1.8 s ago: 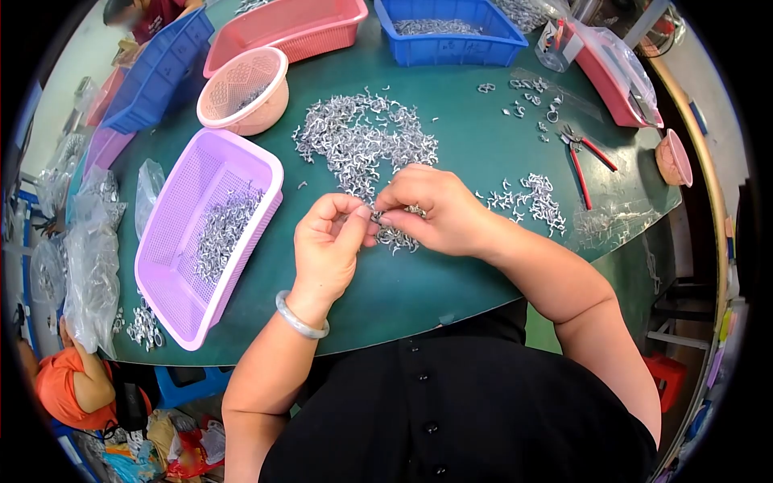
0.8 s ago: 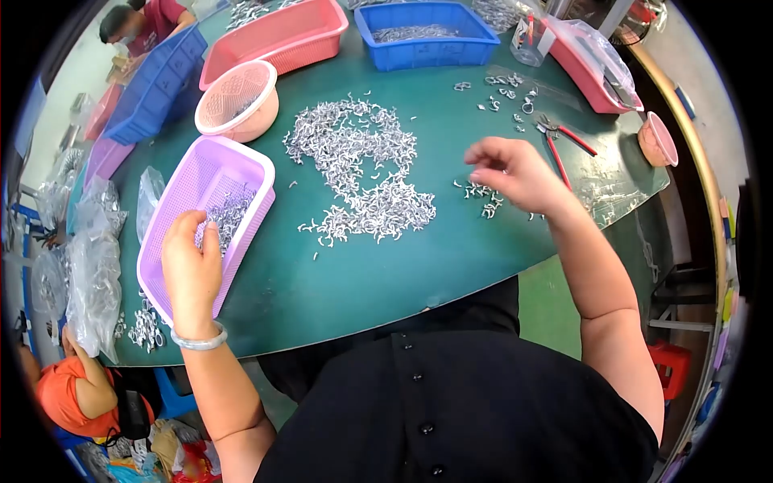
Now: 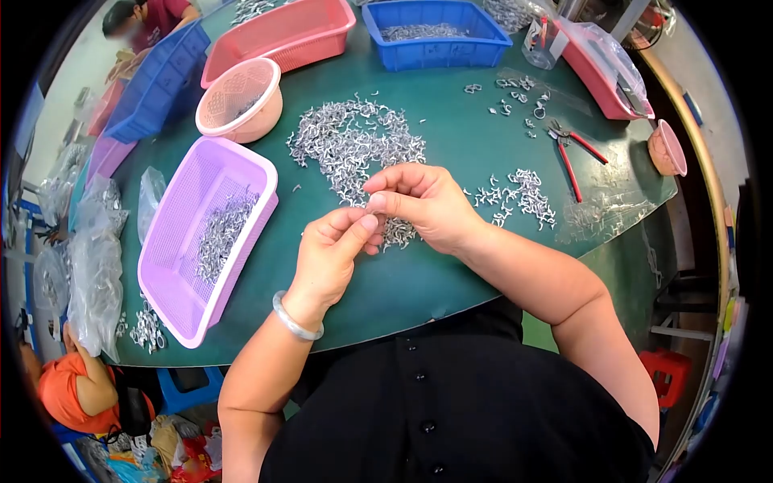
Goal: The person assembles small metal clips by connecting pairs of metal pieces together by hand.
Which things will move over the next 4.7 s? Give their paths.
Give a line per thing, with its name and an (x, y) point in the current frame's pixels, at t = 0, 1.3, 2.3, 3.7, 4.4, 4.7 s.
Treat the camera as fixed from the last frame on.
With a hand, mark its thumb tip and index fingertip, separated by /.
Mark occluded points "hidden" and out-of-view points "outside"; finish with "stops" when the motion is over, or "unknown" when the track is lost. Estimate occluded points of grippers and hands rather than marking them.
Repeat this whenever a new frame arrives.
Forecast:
left hand: (373, 221)/(380, 219) (338, 216)/(362, 210) (353, 213)/(376, 225) (356, 220)/(371, 218) (354, 218)/(366, 224) (347, 215)/(364, 217)
right hand: (378, 199)/(368, 190) (403, 213)/(392, 212) (377, 207)/(367, 192) (382, 208)/(372, 181) (384, 208)/(371, 187) (395, 222)/(387, 216)

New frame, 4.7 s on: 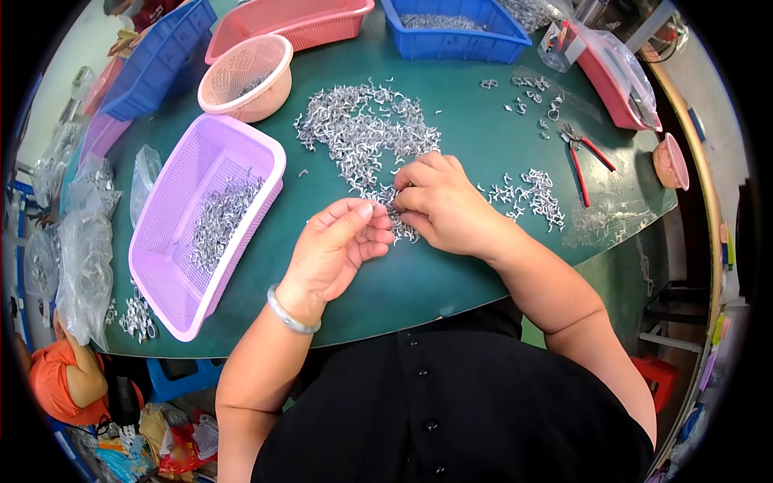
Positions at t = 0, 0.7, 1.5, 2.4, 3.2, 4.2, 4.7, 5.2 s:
bunch of metal clips: hidden hidden hidden hidden (371, 240) (363, 233) (356, 235) hidden
left hand: (362, 205)/(379, 208) (367, 212)/(382, 214) (369, 212)/(373, 217) (370, 210)/(376, 218) (373, 219)/(389, 218) (362, 207)/(370, 217) (360, 210)/(362, 214) (366, 212)/(375, 208)
right hand: (410, 215)/(403, 208) (397, 209)/(387, 203) (398, 207)/(385, 200) (396, 215)/(388, 205) (399, 210)/(387, 189) (407, 209)/(396, 199) (402, 207)/(396, 201) (401, 199)/(390, 193)

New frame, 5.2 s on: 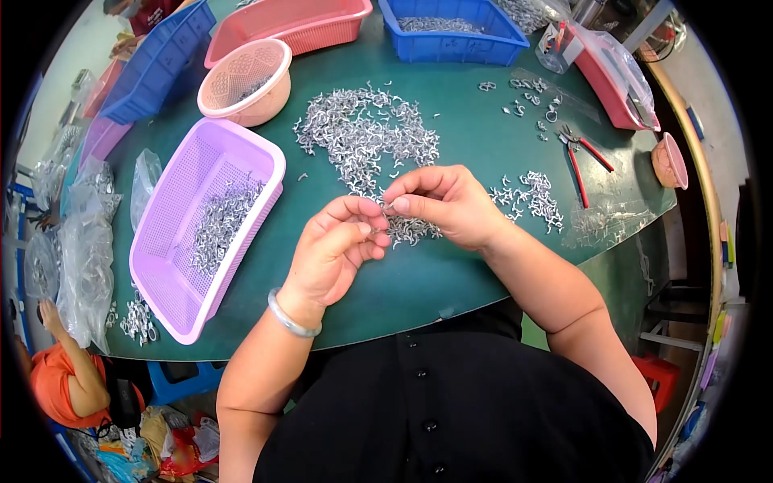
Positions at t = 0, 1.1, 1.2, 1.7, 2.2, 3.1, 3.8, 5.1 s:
curved metal piece: (388, 205) (381, 217) (381, 216) (390, 210) (383, 212) (355, 210) hidden hidden
bunch of metal clips: hidden hidden hidden (366, 238) (370, 246) hidden (341, 229) (353, 232)
left hand: (365, 216)/(374, 211) (366, 211)/(372, 218) (367, 212)/(373, 216) (364, 215)/(376, 212) (373, 219)/(387, 213) (353, 215)/(359, 204) (343, 203)/(350, 200) (355, 209)/(365, 209)
right hand: (400, 202)/(389, 196) (396, 216)/(388, 206) (396, 215)/(388, 206) (400, 206)/(390, 199) (395, 213)/(385, 203) (405, 217)/(401, 213) (397, 216)/(390, 210) (534, 233)/(533, 229)

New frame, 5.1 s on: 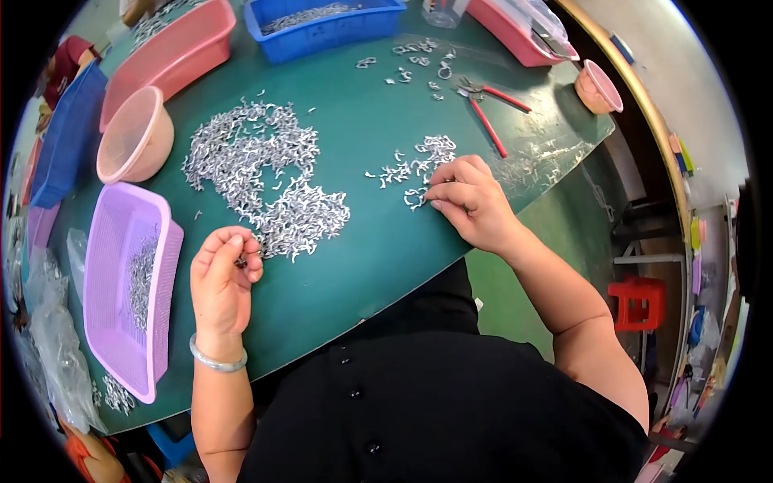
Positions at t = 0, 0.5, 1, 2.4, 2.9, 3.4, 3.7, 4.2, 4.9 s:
curved metal piece: hidden hidden hidden (305, 226) (264, 240) (266, 238) (269, 235) (271, 232) (275, 228)
right hand: (441, 203)/(437, 199) (428, 208)/(427, 203) (428, 199)/(426, 197) (309, 226)/(305, 222) (271, 237)/(269, 234) (275, 239)/(267, 224) (280, 232)/(271, 215) unknown

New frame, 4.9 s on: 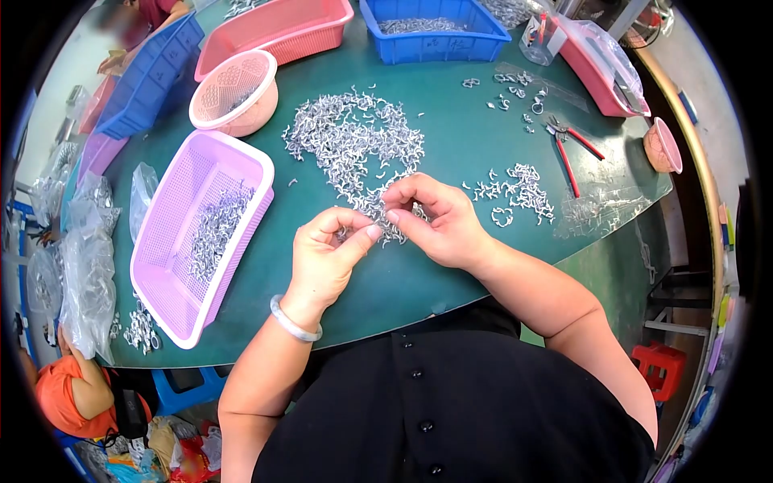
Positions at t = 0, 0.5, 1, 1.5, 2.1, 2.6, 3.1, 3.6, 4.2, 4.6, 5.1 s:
bunch of metal clips: (343, 234) hidden hidden hidden hidden hidden hidden hidden hidden hidden (359, 238)
curved metal piece: (386, 210) (386, 214) (380, 221) (379, 220) (376, 222) stops
left hand: (375, 233)/(371, 228) (359, 236)/(355, 230) (376, 229)/(372, 217) (373, 225)/(375, 222) (370, 221)/(374, 221) (360, 217)/(365, 218) (359, 217)/(364, 218) (361, 219)/(367, 218) (363, 220)/(373, 221) (364, 220)/(371, 225) (356, 215)/(371, 216)
right hand: (394, 217)/(390, 200) (394, 218)/(390, 201) (391, 225)/(385, 215) (391, 224)/(389, 213) (391, 225)/(383, 215) (391, 222)/(386, 214) (392, 221)/(386, 196) (394, 220)/(386, 215) (389, 224)/(387, 218) (389, 226)/(383, 220) (387, 228)/(378, 215)

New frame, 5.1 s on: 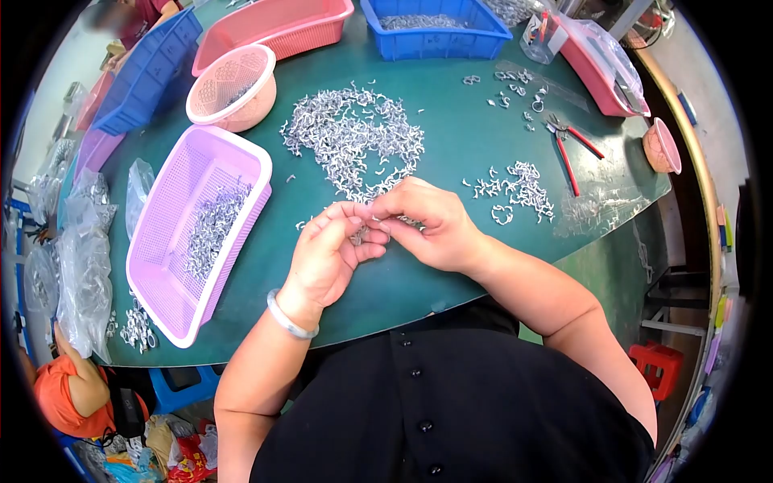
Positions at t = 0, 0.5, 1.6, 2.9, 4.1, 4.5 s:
bunch of metal clips: (359, 235) (339, 231) hidden (368, 249) (355, 247) (340, 228)
curved metal piece: hidden hidden (384, 226) (385, 216) (371, 218) hidden
left hand: (355, 211)/(370, 212) (331, 203)/(349, 205) (371, 231)/(374, 231) (366, 230)/(386, 222) (360, 218)/(362, 223) (336, 216)/(341, 206)
right hand: (387, 225)/(378, 212) (396, 242)/(392, 238) (396, 227)/(393, 223) (392, 209)/(387, 216) (398, 209)/(393, 205) (393, 228)/(388, 223)

